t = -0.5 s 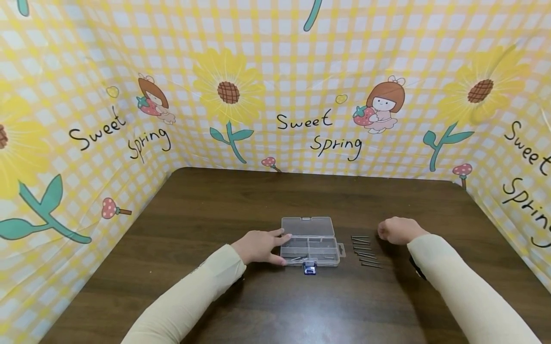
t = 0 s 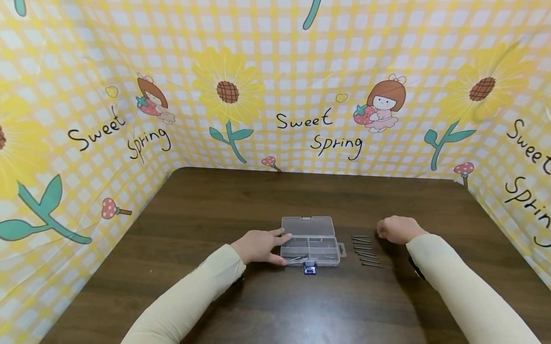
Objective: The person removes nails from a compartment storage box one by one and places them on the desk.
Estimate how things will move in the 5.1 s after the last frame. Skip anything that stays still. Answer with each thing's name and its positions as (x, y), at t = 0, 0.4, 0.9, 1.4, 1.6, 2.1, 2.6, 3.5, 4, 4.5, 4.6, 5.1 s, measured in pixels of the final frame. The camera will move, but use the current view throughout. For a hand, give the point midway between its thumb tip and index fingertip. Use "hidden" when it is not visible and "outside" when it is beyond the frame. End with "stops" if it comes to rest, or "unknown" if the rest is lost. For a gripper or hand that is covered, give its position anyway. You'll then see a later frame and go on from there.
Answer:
right hand: (371, 236) (368, 233) (349, 239) (330, 247) (326, 250) (322, 254) (325, 252) (326, 253) (320, 255) (325, 253) stops

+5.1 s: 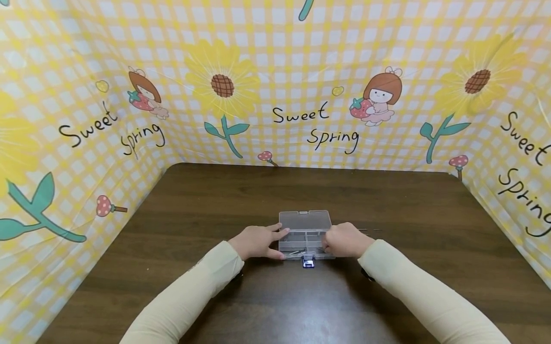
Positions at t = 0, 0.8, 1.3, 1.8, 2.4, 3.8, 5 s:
small metal nail: hidden hidden hidden (326, 247) (330, 242) (370, 237) (381, 232)
right hand: (322, 247) (322, 245) (322, 245) (321, 246) (325, 244) (362, 239) (374, 234)

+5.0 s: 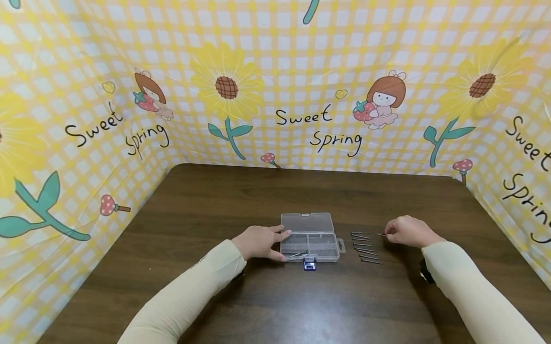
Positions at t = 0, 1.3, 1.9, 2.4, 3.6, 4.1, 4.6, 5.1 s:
right hand: (376, 237) (377, 238) (375, 237) (365, 233) (319, 242) (319, 252) stops

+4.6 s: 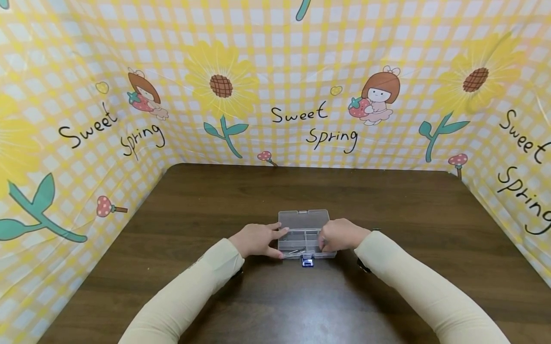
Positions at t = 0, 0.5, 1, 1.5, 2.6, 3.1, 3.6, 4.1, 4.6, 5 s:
small metal nail: hidden hidden hidden hidden hidden (321, 240) (326, 240) (339, 241) (359, 239) (375, 241)
right hand: (314, 248) (314, 248) (314, 248) (318, 246) (315, 244) (317, 241) (320, 239) (332, 239) (351, 239) (367, 241)

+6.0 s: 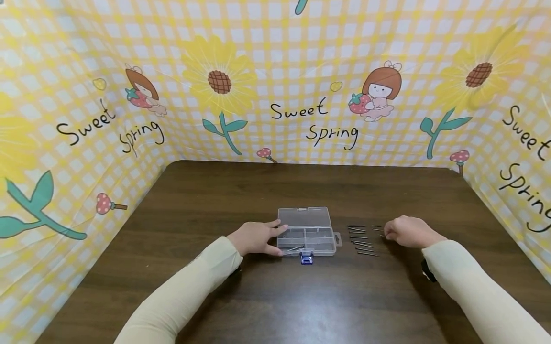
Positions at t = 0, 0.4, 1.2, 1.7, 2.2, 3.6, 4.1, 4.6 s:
right hand: (376, 237) (372, 236) (372, 234) (361, 232) (341, 234) (315, 234) (302, 234) (291, 241)

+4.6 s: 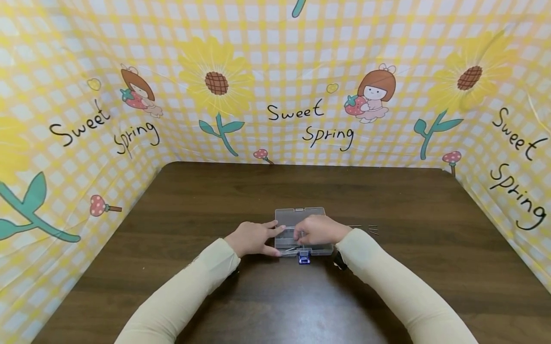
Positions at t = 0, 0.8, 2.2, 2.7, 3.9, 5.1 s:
long metal nail: hidden hidden hidden (295, 246) (313, 236) (368, 224)
right hand: (289, 241) (285, 246) (289, 243) (291, 244) (312, 235) (366, 226)

